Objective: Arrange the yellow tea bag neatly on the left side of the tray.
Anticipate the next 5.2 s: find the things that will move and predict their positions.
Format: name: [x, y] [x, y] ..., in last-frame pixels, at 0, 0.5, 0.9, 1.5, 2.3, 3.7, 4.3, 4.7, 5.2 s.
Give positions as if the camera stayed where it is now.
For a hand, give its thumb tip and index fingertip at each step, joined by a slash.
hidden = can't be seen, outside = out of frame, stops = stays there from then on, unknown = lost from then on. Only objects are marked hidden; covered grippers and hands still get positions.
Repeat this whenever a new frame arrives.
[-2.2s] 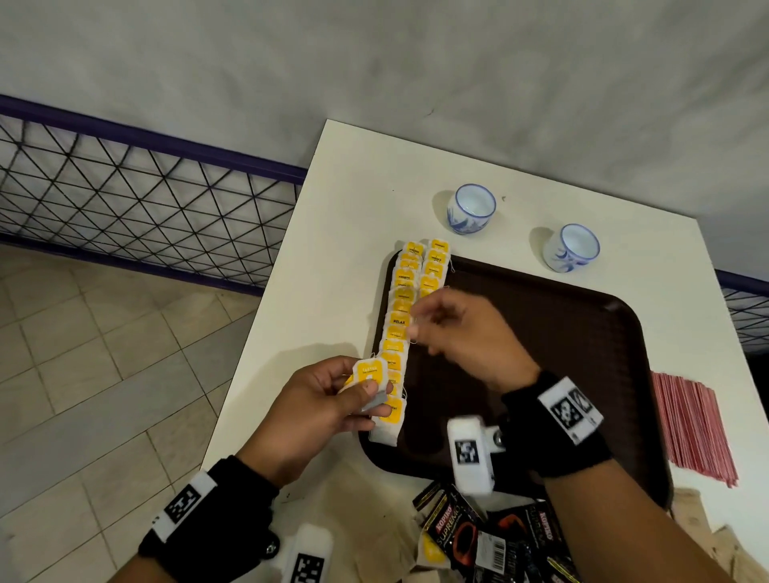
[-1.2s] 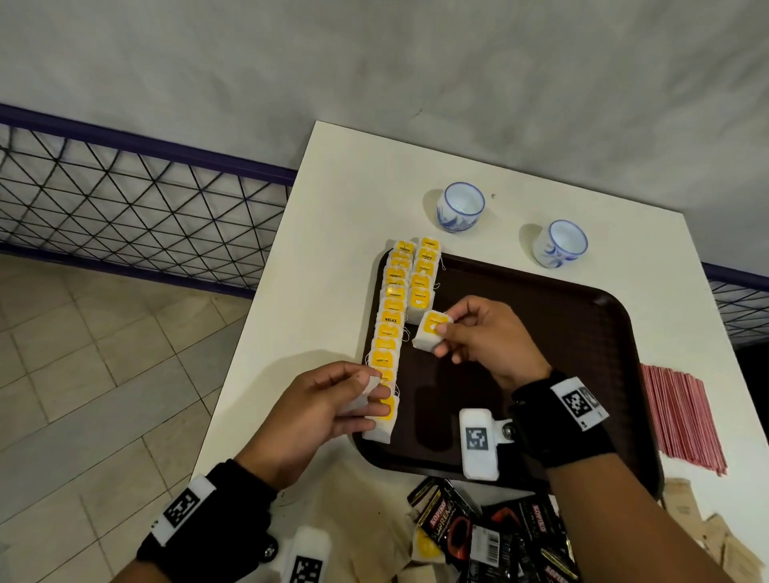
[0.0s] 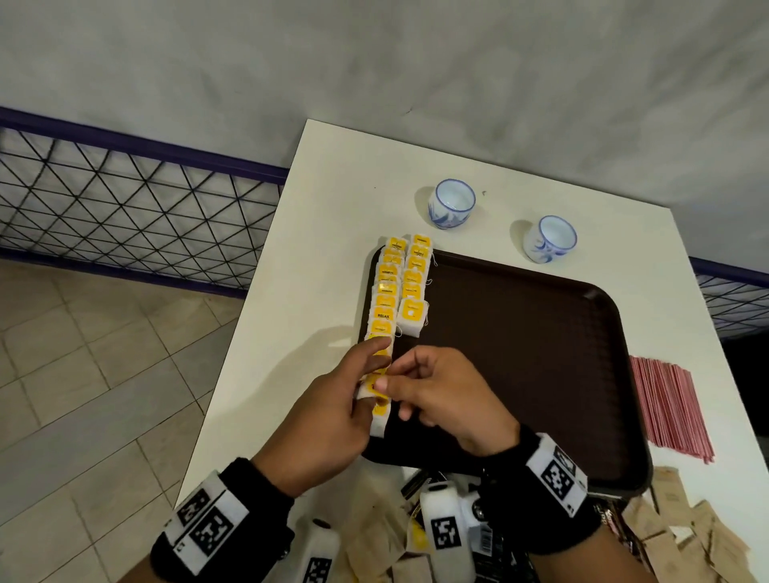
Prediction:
yellow-tagged tea bag: [374, 387] [384, 379] [415, 345] [410, 331] [410, 324] stops
bunch of yellow-tagged tea bags: [390, 551] [390, 551] [390, 551] [390, 551] outside hidden [379, 569] outside [398, 563]
left hand: [369, 397]/[390, 332] [390, 385]/[394, 393] [371, 393]/[383, 388] [346, 472]/[360, 466] outside/[410, 535] outside/[392, 553] [410, 524]/[408, 523] [397, 524]/[422, 506] [427, 476]/[429, 495]
right hand: [377, 381]/[390, 380] [393, 374]/[399, 364] [418, 344]/[421, 341] [415, 332]/[423, 326] [444, 563]/[419, 539] [463, 547]/[463, 540] [457, 557]/[459, 548] outside/[367, 573] [410, 562]/[407, 546]

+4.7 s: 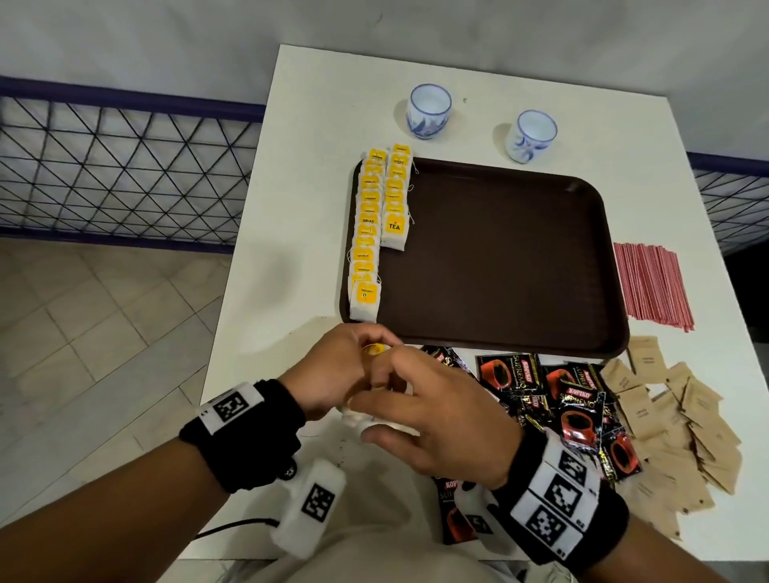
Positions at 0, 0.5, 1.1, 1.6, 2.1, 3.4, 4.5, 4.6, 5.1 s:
bunch of yellow-tagged tea bags: [364, 403] [379, 384] [364, 395] [363, 377] [337, 374] [323, 356] [318, 317] stops
yellow-tagged tea bag: hidden hidden hidden [385, 384] [426, 277] [393, 245] [389, 233] stops
yellow-tagged tea bag: hidden hidden hidden hidden hidden hidden [342, 356] [347, 358] [359, 357]
left hand: [387, 377]/[407, 360] [408, 335]/[412, 352] [394, 362]/[406, 371] [393, 349]/[401, 364] [360, 338]/[368, 358] [348, 323]/[361, 344] [345, 275]/[373, 305] [349, 276]/[373, 306] [353, 275]/[377, 303]
right hand: [368, 426]/[357, 397] [395, 396]/[392, 386] [415, 392]/[351, 372] [391, 375]/[387, 372] [427, 273]/[438, 273] [392, 247]/[396, 234] [340, 347]/[334, 342] [348, 350]/[333, 351] [377, 353]/[340, 355]

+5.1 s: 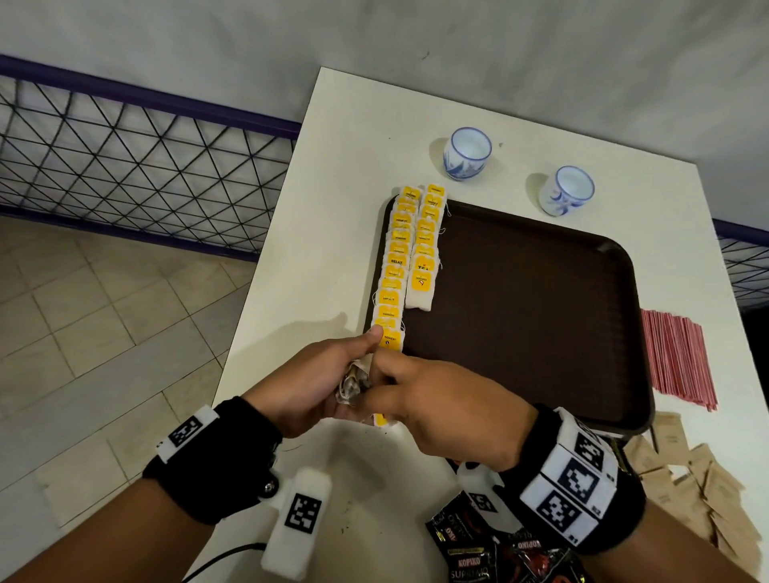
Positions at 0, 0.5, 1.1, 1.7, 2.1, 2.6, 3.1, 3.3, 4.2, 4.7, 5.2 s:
bunch of yellow-tagged tea bags: [354, 383] [360, 379] [356, 367] [372, 344] [379, 341] [350, 341] [347, 343] [348, 344] [350, 347] [355, 348] [363, 347]
yellow-tagged tea bag: [381, 420] [415, 348] [415, 300] [417, 294] [417, 294] [417, 294] [417, 294] [417, 294] [417, 294] hidden hidden
yellow-tagged tea bag: hidden hidden hidden [391, 336] [407, 328] [444, 324] [434, 327] [423, 324] [417, 314] [415, 299] [415, 299]
yellow-tagged tea bag: hidden hidden hidden hidden hidden hidden hidden hidden hidden [359, 341] [379, 334]
left hand: [383, 328]/[403, 358] [377, 328]/[394, 361] [370, 318]/[389, 346] [383, 338]/[398, 313] [398, 342]/[412, 306] [369, 337]/[380, 315] [365, 339]/[377, 320] [366, 340]/[379, 322] [369, 340]/[381, 323] [357, 303]/[381, 315] [362, 291]/[392, 320]
right hand: [400, 416]/[360, 414] [424, 346]/[425, 340] [421, 293]/[425, 290] [404, 322]/[410, 331] [410, 331]/[416, 328] [447, 324]/[447, 319] [442, 319]/[439, 316] [425, 319]/[426, 314] [407, 311]/[415, 298] [399, 299]/[409, 278] [381, 329]/[379, 321]

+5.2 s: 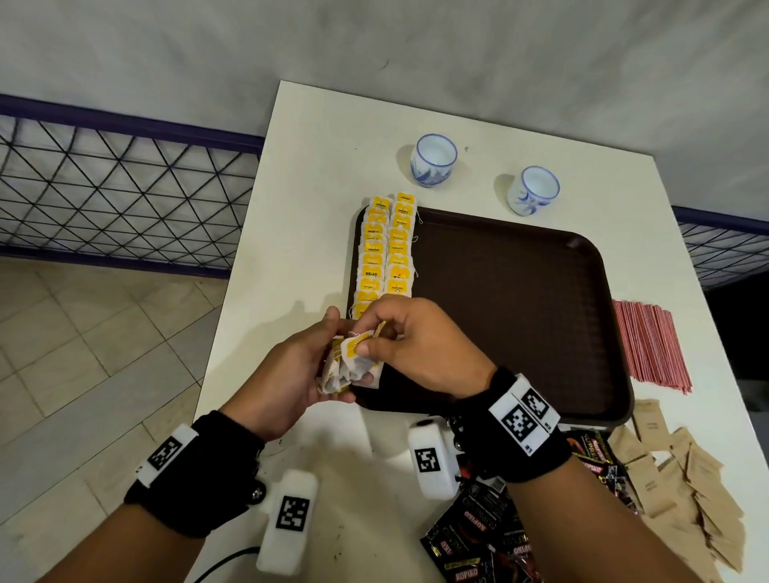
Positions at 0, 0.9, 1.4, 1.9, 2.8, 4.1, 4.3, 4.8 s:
bunch of yellow-tagged tea bags: [341, 367] [319, 372] [319, 372] [329, 365] [336, 372] [321, 374] stops
yellow-tagged tea bag: [357, 351] [399, 338] [392, 330] hidden hidden [392, 321] [392, 321] hidden
yellow-tagged tea bag: hidden hidden hidden hidden [354, 357] [391, 346] [392, 341] [395, 337]
left hand: [336, 310]/[370, 336] [331, 331]/[350, 355] [327, 328]/[349, 357] [320, 307]/[359, 326] [339, 312]/[368, 347] [317, 315]/[355, 345] [317, 316]/[354, 345] [326, 314]/[357, 345]
right hand: [359, 346]/[356, 338] [399, 333]/[403, 330] [394, 326]/[403, 319] [372, 324]/[376, 313] [354, 355]/[362, 347] [395, 344]/[401, 333] [397, 339]/[402, 329] [398, 335]/[404, 327]

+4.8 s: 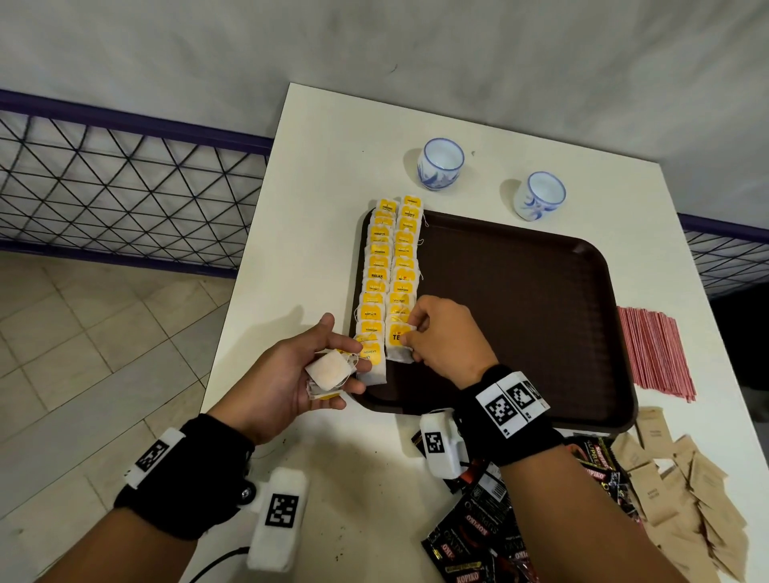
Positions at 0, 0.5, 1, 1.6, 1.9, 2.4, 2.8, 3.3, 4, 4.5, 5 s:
bunch of yellow-tagged tea bags: [329, 374] [342, 371] [353, 375] [348, 366] [363, 362] [361, 361] [360, 359] [373, 349] hidden hidden hidden
yellow-tagged tea bag: [328, 369] [343, 367] [374, 341] [400, 367] [396, 362] [402, 348] [405, 350] [405, 350] [405, 350] [405, 350] hidden
yellow-tagged tea bag: hidden hidden hidden hidden hidden hidden [368, 346] [388, 360] [418, 338] [401, 363] [399, 357]
yellow-tagged tea bag: hidden hidden hidden hidden hidden hidden hidden hidden [366, 349] [345, 360] [360, 367]
left hand: [333, 315]/[362, 346] [338, 308]/[373, 345] [349, 308]/[382, 348] [366, 332]/[374, 341] [372, 331]/[378, 340] [385, 338]/[388, 352] [364, 344]/[380, 322] [376, 360]/[404, 321] [350, 365]/[379, 334] [352, 380]/[369, 355] [360, 349]/[376, 351]
right hand: [402, 337]/[409, 329] [394, 339]/[390, 315] [385, 334]/[385, 332] [402, 358]/[408, 354] [394, 350]/[402, 348] [404, 341]/[409, 338] [392, 333]/[397, 323] [388, 330]/[386, 354] [418, 333]/[424, 332] [398, 359]/[405, 353] [399, 350]/[412, 340]

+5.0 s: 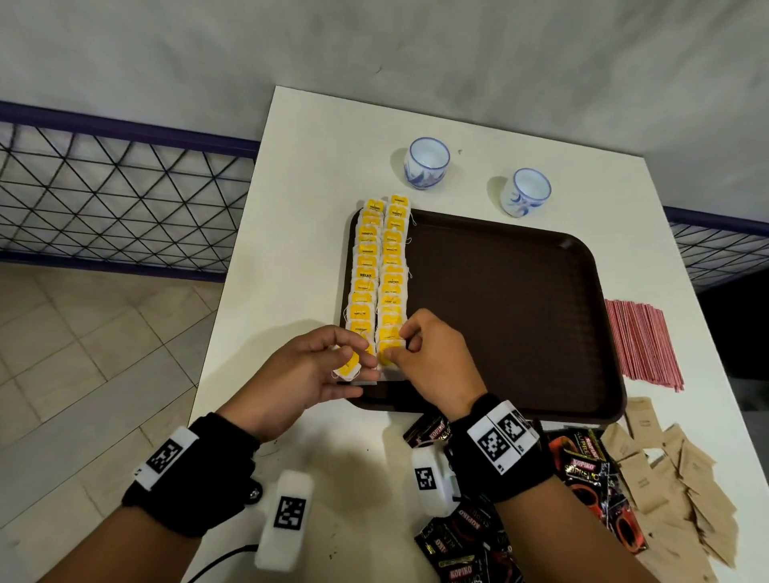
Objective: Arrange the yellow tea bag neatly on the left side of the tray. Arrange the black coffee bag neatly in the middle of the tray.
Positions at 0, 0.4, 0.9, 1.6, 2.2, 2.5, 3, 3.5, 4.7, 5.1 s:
yellow-tagged tea bag: [348, 365] [354, 387] [367, 393] [394, 352] [399, 376] [391, 376] stops
bunch of black coffee sachets: [481, 517] [481, 517] [481, 517] [481, 517] [481, 517] [481, 517] [481, 517] [481, 517] [684, 557] [700, 545]
left hand: [348, 348]/[365, 350] [349, 308]/[390, 337] [360, 312]/[390, 355] [384, 360]/[389, 359] [346, 364]/[353, 362] [342, 369]/[343, 362] [344, 372]/[343, 364] [461, 485]/[427, 440] [503, 540]/[513, 463] [516, 510]/[530, 450]
right hand: [389, 348]/[401, 337] [366, 383]/[339, 361] [377, 388]/[348, 382] [397, 350]/[400, 344] [406, 366]/[408, 365] [396, 370]/[403, 365] [471, 374]/[481, 373] outside/[563, 528] [533, 525]/[541, 474] [534, 514]/[536, 474]

